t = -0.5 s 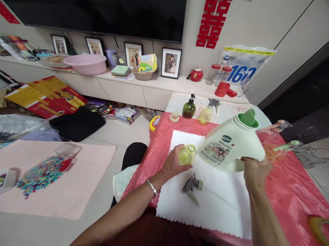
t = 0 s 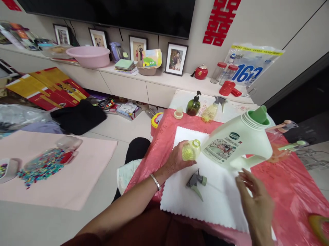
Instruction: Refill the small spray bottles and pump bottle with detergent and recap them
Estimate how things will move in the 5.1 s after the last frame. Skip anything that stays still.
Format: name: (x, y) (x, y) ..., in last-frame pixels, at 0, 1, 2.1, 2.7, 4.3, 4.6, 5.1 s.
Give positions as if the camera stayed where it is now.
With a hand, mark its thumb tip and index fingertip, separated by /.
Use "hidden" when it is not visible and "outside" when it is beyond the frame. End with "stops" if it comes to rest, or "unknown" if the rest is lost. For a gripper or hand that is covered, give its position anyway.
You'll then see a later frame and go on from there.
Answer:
gray and green trigger spray head: (196, 182) (253, 182) (214, 140) (208, 144) (195, 141) stops
right hand: (237, 178)/(243, 170) (240, 179)/(245, 165) (203, 143)/(203, 134) (198, 148)/(200, 138) (195, 145)/(195, 141) stops

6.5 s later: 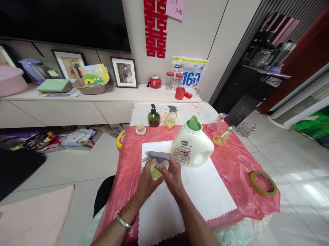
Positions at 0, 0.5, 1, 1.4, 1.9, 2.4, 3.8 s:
gray and green trigger spray head: (158, 157) (160, 154) (160, 155) (162, 155) (163, 156) stops

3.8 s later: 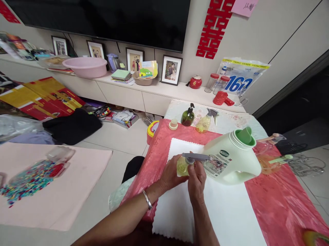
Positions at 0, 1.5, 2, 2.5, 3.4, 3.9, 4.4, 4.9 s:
small yellow spray bottle: (182, 167) hidden (183, 166) (184, 167) (183, 167) (183, 167) (225, 193) (279, 203)
gray and green trigger spray head: (195, 157) (196, 158) (196, 157) (198, 160) (197, 161) (198, 163) (293, 212) outside
right hand: (188, 165)/(189, 157) (187, 165)/(188, 158) (193, 167)/(200, 151) (193, 169)/(205, 151) (189, 162)/(201, 146) (189, 163)/(202, 150) (255, 197)/(274, 192) (312, 202)/(326, 203)

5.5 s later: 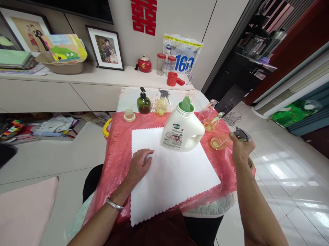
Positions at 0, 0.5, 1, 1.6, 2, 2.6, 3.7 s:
gray and green trigger spray head: (241, 135) (235, 128) stops
small yellow spray bottle: (161, 107) (161, 107) (161, 107) (161, 107) (161, 107) (161, 107) (152, 168)
gray and white trigger spray head: (164, 94) (164, 94) (164, 94) (164, 94) (164, 94) (165, 94) (159, 154)
left hand: (149, 157)/(153, 152) (149, 157)/(153, 153) (149, 157)/(153, 153) (149, 163)/(156, 158) (151, 134)/(153, 126) (160, 97)/(166, 95) (148, 157)/(151, 162)
right hand: (231, 132)/(235, 132) (229, 124)/(232, 128) (227, 128)/(231, 130) (210, 152)/(213, 148) (203, 154)/(207, 149) (201, 152)/(202, 151) unknown

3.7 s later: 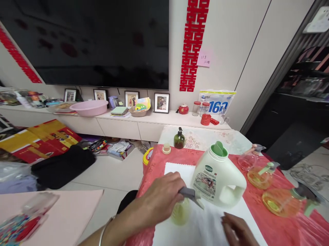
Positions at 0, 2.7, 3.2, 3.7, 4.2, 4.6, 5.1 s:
gray and white trigger spray head: (190, 195) (175, 193) (178, 207) (186, 195) (167, 147) (167, 169) (164, 172)
left hand: (180, 194)/(181, 200) (174, 180)/(174, 173) unknown

